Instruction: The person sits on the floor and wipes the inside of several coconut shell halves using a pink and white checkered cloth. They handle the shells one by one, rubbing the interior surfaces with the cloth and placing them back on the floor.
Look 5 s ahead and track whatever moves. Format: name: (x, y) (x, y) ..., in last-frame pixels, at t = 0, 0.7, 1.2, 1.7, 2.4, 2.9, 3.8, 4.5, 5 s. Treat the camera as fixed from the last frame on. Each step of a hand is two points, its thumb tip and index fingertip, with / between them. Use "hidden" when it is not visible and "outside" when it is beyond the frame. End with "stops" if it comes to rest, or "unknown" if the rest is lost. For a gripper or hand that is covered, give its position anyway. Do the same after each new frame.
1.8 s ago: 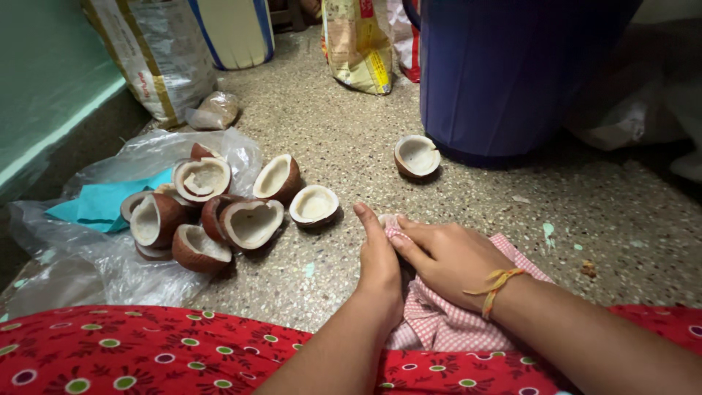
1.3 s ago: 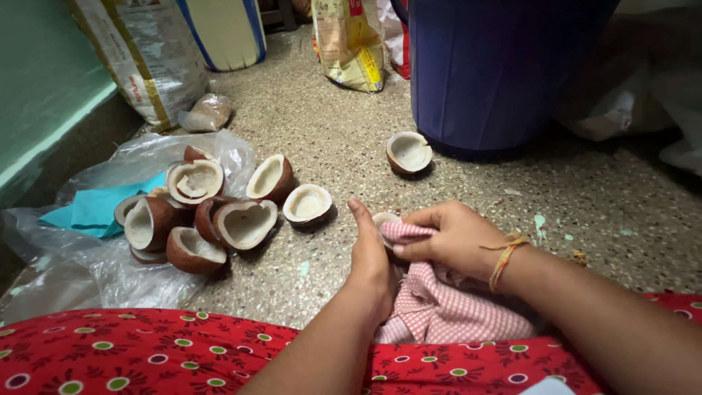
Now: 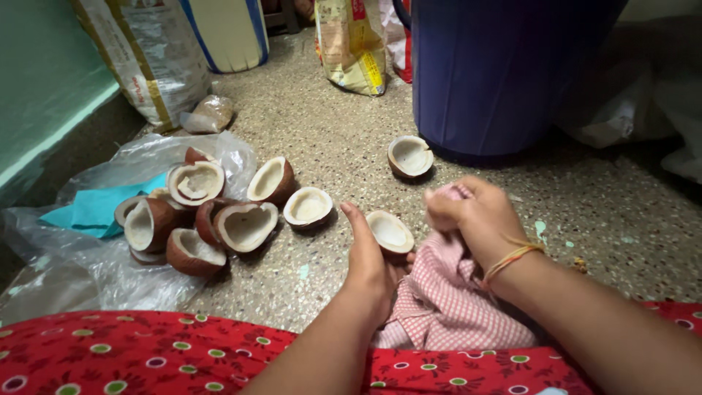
pink and white checkered cloth: (448, 294) (449, 293) (442, 301) (444, 307) (439, 303) (455, 293) (458, 297) (449, 309) (444, 308)
small coconut half: (389, 235) (394, 235) (402, 237) (388, 242) (391, 227) (413, 224) (445, 212) (399, 241) (381, 227)
left hand: (342, 205)/(399, 219) (352, 205)/(400, 221) (369, 198)/(413, 217) (359, 210)/(407, 228) (383, 209)/(394, 210) (433, 222)/(413, 196) (408, 198)/(432, 198) (352, 204)/(392, 220) (397, 203)/(391, 228)
right hand: (424, 201)/(431, 204) (444, 189)/(473, 167) (426, 218)/(433, 214) (399, 244)/(399, 233) (418, 193)/(392, 203) (446, 197)/(425, 201) (472, 186)/(453, 202) (413, 211)/(406, 239) (409, 236)/(394, 249)

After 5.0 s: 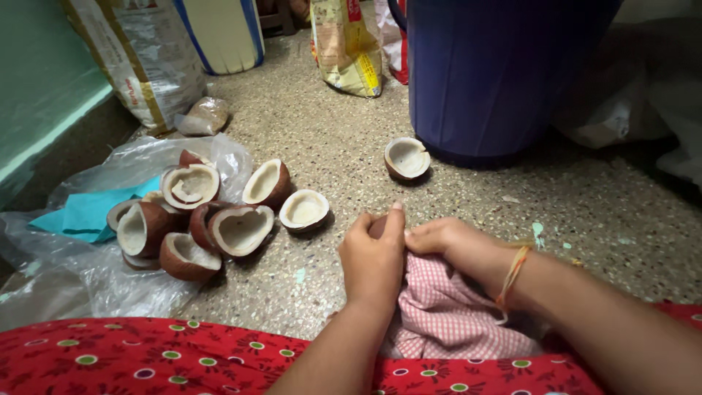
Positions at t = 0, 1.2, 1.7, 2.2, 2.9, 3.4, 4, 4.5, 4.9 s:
pink and white checkered cloth: (444, 309) (456, 285) (459, 288) (455, 292) (447, 293) (459, 292) (447, 311) (462, 289) (442, 321)
small coconut half: (381, 228) hidden (337, 226) stops
coconut half with chipped rim: (407, 159) (408, 151) (415, 148) (424, 146) (411, 179) (402, 204) (388, 228) (404, 237) (391, 230)
left hand: (396, 203)/(390, 229) (403, 148)/(398, 149) (439, 213)/(414, 177) (435, 160)/(412, 125) (415, 220)/(425, 183) (361, 179)/(398, 178) (355, 203)/(401, 203) (348, 208)/(409, 210) (354, 203)/(409, 210)
right hand: (409, 236)/(393, 249) (451, 209)/(443, 213) (451, 212)/(444, 215) (450, 214)/(443, 220) (442, 212)/(436, 217) (465, 211)/(470, 209) (391, 247)/(384, 229) (478, 150)/(474, 195) (386, 257)/(388, 236)

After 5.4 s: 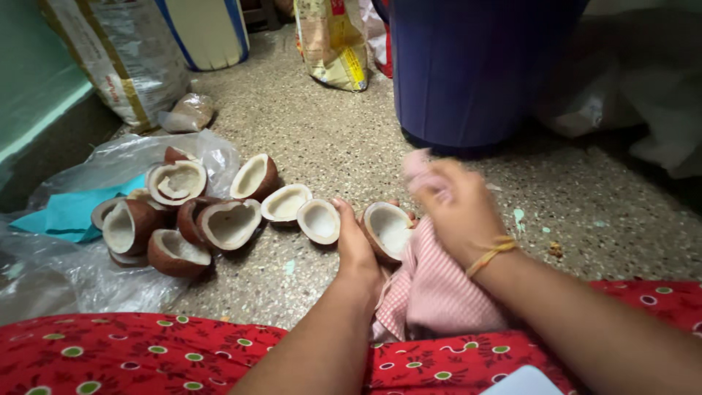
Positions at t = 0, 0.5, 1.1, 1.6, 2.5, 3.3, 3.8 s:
pink and white checkered cloth: (437, 280) (431, 287) (430, 303) (429, 286) (426, 307) (426, 317) (432, 314)
left hand: (336, 202)/(396, 201) (337, 205)/(398, 205) (348, 211)/(394, 206) (339, 211)/(390, 207) stops
right hand: (414, 192)/(422, 179) (423, 203)/(413, 200) (410, 242)/(393, 209) (429, 195)/(423, 199) (379, 252)/(371, 245) (391, 270)/(406, 279) (386, 247)/(382, 249)

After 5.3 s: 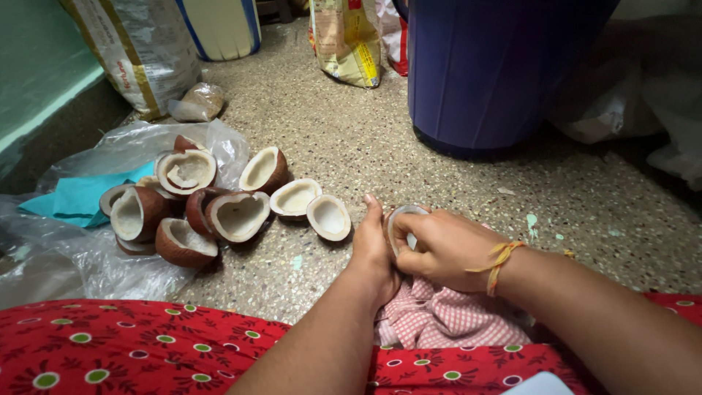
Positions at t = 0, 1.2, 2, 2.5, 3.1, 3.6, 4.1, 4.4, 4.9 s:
pink and white checkered cloth: (444, 315) (458, 280) (454, 285) (441, 304) (428, 308) (442, 301) (474, 276) (432, 302) (441, 267)
coconut half with chipped rim: (405, 232) (402, 232) (402, 231) (405, 235) (402, 236) (400, 231) (396, 220) (400, 225) (406, 207)
left hand: (367, 196)/(423, 209) (347, 203)/(416, 203) (348, 204)/(413, 204) (364, 195)/(420, 201) (373, 191)/(425, 208) (357, 193)/(413, 197) (340, 185)/(406, 188) (360, 170)/(414, 189) (380, 161)/(421, 176)
right hand: (402, 259)/(401, 247) (459, 190)/(453, 201) (448, 205)/(450, 195) (422, 226)/(413, 221) (415, 247)/(411, 242) (411, 224)/(406, 211) (475, 166)/(488, 154) (421, 262)/(406, 237) (439, 203)/(411, 200)

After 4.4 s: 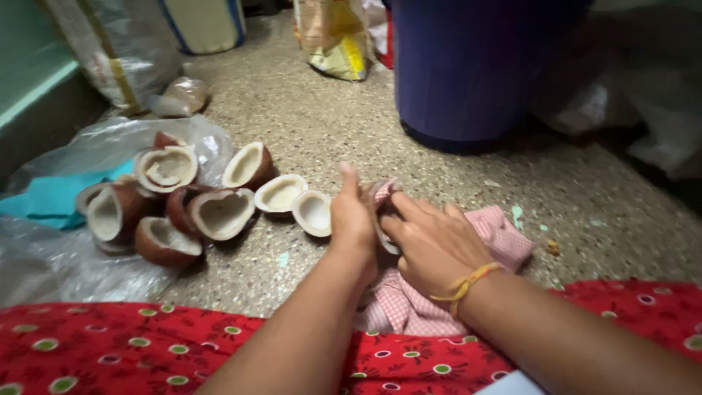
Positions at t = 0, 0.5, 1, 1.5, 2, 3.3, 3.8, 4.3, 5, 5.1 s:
pink and white checkered cloth: (417, 296) (426, 262) (408, 298) (424, 284) (407, 294) (416, 288) (415, 291) (423, 293) (425, 267) (420, 280)
coconut half with chipped rim: (385, 219) (391, 201) (383, 220) (379, 216) (380, 229) (384, 228) (373, 230) (393, 202) (398, 212) (390, 216)
left hand: (344, 164)/(399, 183) (364, 155)/(405, 169) (369, 186)/(394, 191) (345, 181)/(383, 186) (369, 177)/(396, 194) (350, 187)/(403, 203) (333, 188)/(392, 186) (367, 178)/(402, 191) (391, 181)/(399, 192) (381, 181)/(400, 187)
right hand: (407, 257)/(391, 231) (423, 197)/(395, 194) (412, 246)/(395, 240) (417, 206)/(407, 189) (393, 243)/(380, 227) (382, 233)/(372, 224) (371, 220)/(366, 206) (358, 213)/(384, 234) (412, 180)/(419, 165) (395, 194)/(389, 160)

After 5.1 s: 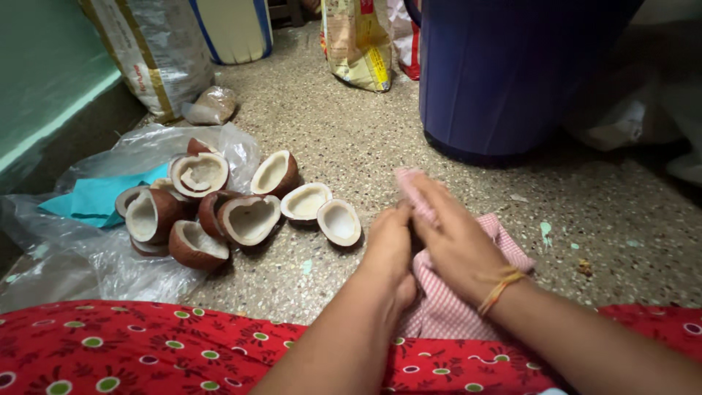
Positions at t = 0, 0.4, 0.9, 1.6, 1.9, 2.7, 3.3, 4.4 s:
pink and white checkered cloth: (448, 296) (462, 268) (463, 289) (460, 279) (435, 303) (442, 301) stops
coconut half with chipped rim: (416, 230) (440, 210) (447, 199) (395, 215) (393, 236) (410, 241) (408, 242) (385, 230)
left hand: (408, 196)/(426, 202) (424, 196)/(434, 199) (414, 183)/(435, 178) (363, 193)/(410, 197) (368, 180)/(408, 186) (388, 188)/(436, 198) (380, 192)/(427, 207) (367, 200)/(411, 202)
right hand: (423, 208)/(416, 175) (476, 176)/(459, 171) (477, 165)/(438, 184) (455, 188)/(476, 163) (393, 235)/(382, 206) (418, 226)/(421, 217) (412, 234)/(403, 204) (382, 243)/(389, 214)

